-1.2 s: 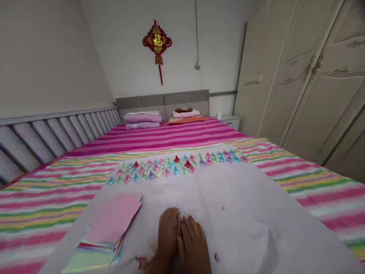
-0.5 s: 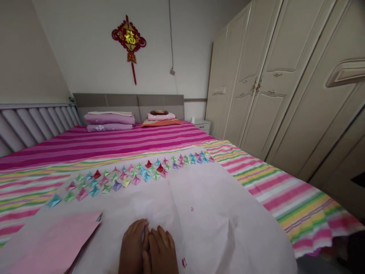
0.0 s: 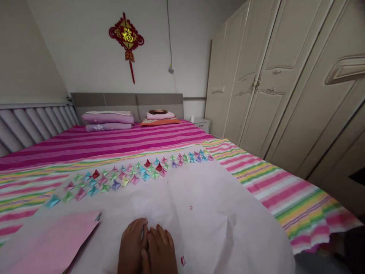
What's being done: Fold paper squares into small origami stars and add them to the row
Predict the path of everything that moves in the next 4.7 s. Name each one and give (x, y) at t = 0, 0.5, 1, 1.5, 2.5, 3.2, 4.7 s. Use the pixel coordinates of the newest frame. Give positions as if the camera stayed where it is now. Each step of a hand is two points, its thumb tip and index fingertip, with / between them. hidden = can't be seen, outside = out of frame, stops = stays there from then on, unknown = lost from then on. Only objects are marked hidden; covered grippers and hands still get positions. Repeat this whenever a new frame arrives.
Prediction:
pink paper square: (57, 244) (57, 244) (57, 244) (57, 244) (57, 244) (35, 259) (117, 270)
left hand: (145, 226)/(147, 223) (145, 226)/(147, 223) (146, 226)/(149, 222) (92, 230)/(91, 222) (85, 252)/(70, 238) (58, 252)/(60, 247) (119, 253)/(127, 243)
right hand: (141, 248)/(145, 231) (142, 249)/(145, 232) (143, 248)/(146, 232) (143, 249)/(146, 233) (148, 249)/(148, 236) (148, 250)/(148, 236) (159, 246)/(152, 234)

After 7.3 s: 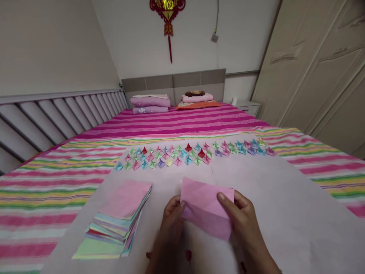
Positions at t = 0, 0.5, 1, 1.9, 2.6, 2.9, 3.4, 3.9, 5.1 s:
pink paper square: (206, 206) (206, 206) (205, 209) (205, 210) (203, 212) (203, 212) (203, 213) (204, 213) (198, 184)

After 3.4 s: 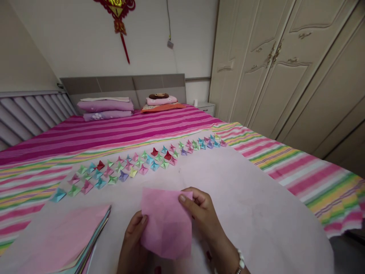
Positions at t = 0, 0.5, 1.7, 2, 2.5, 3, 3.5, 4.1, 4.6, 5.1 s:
pink paper square: (167, 222) (167, 222) (160, 192) (170, 200) (173, 197) (167, 202) (167, 206) (159, 205) (156, 214) (151, 208)
left hand: (150, 216)/(151, 211) (150, 215)/(151, 211) (148, 214)/(151, 207) (151, 215)/(153, 208) (159, 219)/(161, 214) (159, 216)/(158, 207) (158, 215)/(143, 195) (157, 216)/(161, 207) (153, 213)/(157, 212) (153, 211)/(158, 204)
right hand: (180, 195)/(178, 201) (181, 195)/(178, 199) (180, 198)/(179, 195) (180, 202)/(181, 179) (175, 209)/(187, 170) (177, 204)/(180, 198) (176, 200)/(179, 196) (169, 203)/(171, 202) (168, 206)/(172, 204) (166, 212)/(165, 192)

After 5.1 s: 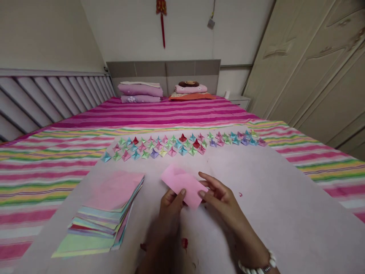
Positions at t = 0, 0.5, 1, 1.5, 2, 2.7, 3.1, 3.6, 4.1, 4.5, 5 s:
pink paper square: (184, 185) (183, 186) (184, 183) (187, 182) (190, 185) (198, 193) (202, 199) (202, 201) stops
left hand: (186, 188)/(188, 184) (182, 186)/(187, 180) (183, 188)/(186, 186) (190, 191)/(193, 190) (194, 195)/(193, 198) (196, 196)/(193, 201) (196, 195)/(193, 203) (196, 196)/(192, 205) (197, 197)/(192, 199) (196, 199)/(193, 186) (196, 200)/(199, 191)
right hand: (200, 192)/(198, 174) (198, 200)/(192, 197) (199, 196)/(199, 193) (201, 188)/(204, 192) (196, 199)/(200, 194) (197, 198)/(199, 200) (198, 198)/(198, 196) (201, 190)/(200, 193) (206, 185)/(207, 193) (208, 184)/(208, 179) (210, 186)/(206, 184)

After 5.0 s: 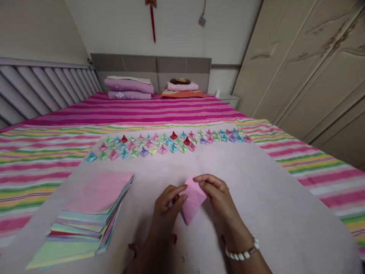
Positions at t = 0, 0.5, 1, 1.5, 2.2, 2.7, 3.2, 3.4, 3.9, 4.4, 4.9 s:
pink paper square: (192, 198) (192, 196) (193, 198) (192, 198) (194, 200) (191, 193) (185, 183) (182, 181) (184, 185) (180, 189) (181, 186)
left hand: (185, 196)/(188, 187) (186, 196)/(187, 187) (187, 197)/(187, 188) (186, 195)/(187, 187) (186, 193)/(182, 202) (181, 190)/(177, 201) (183, 190)/(180, 200) (179, 188)/(178, 198) (184, 190)/(183, 193) (178, 188)/(179, 198) (181, 190)/(181, 195)
right hand: (199, 182)/(195, 180) (193, 191)/(191, 180) (192, 192)/(191, 180) (194, 194)/(191, 182) (189, 191)/(193, 192) (197, 179)/(192, 178) (192, 183)/(194, 184) (186, 190)/(186, 188) (181, 191)/(180, 198) (177, 198)/(179, 206) (179, 197)/(182, 205)

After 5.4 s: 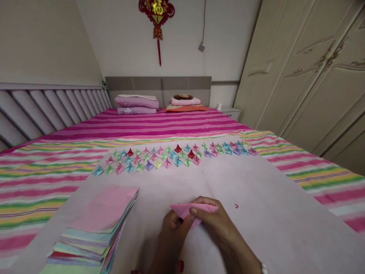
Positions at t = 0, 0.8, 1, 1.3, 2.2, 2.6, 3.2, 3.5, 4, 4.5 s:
pink paper square: (191, 211) (190, 200) (189, 199) (189, 200) (204, 219) (204, 216) (196, 212) (190, 211) (191, 214) (194, 209)
left hand: (194, 212)/(194, 218) (189, 206)/(188, 219) (188, 205)/(187, 220) (184, 202)/(186, 213) (194, 213)/(195, 228) (195, 212)/(194, 228) (199, 218)/(189, 194) (190, 212)/(186, 196) (185, 218)/(187, 197) (182, 205)/(186, 196)
right hand: (192, 208)/(192, 209) (197, 198)/(199, 206) (197, 199)/(197, 203) (199, 198)/(196, 205) (202, 198)/(199, 202) (203, 200)/(200, 198) (196, 205)/(192, 205) (198, 211)/(186, 204) (198, 207)/(188, 205) (204, 198)/(197, 187)

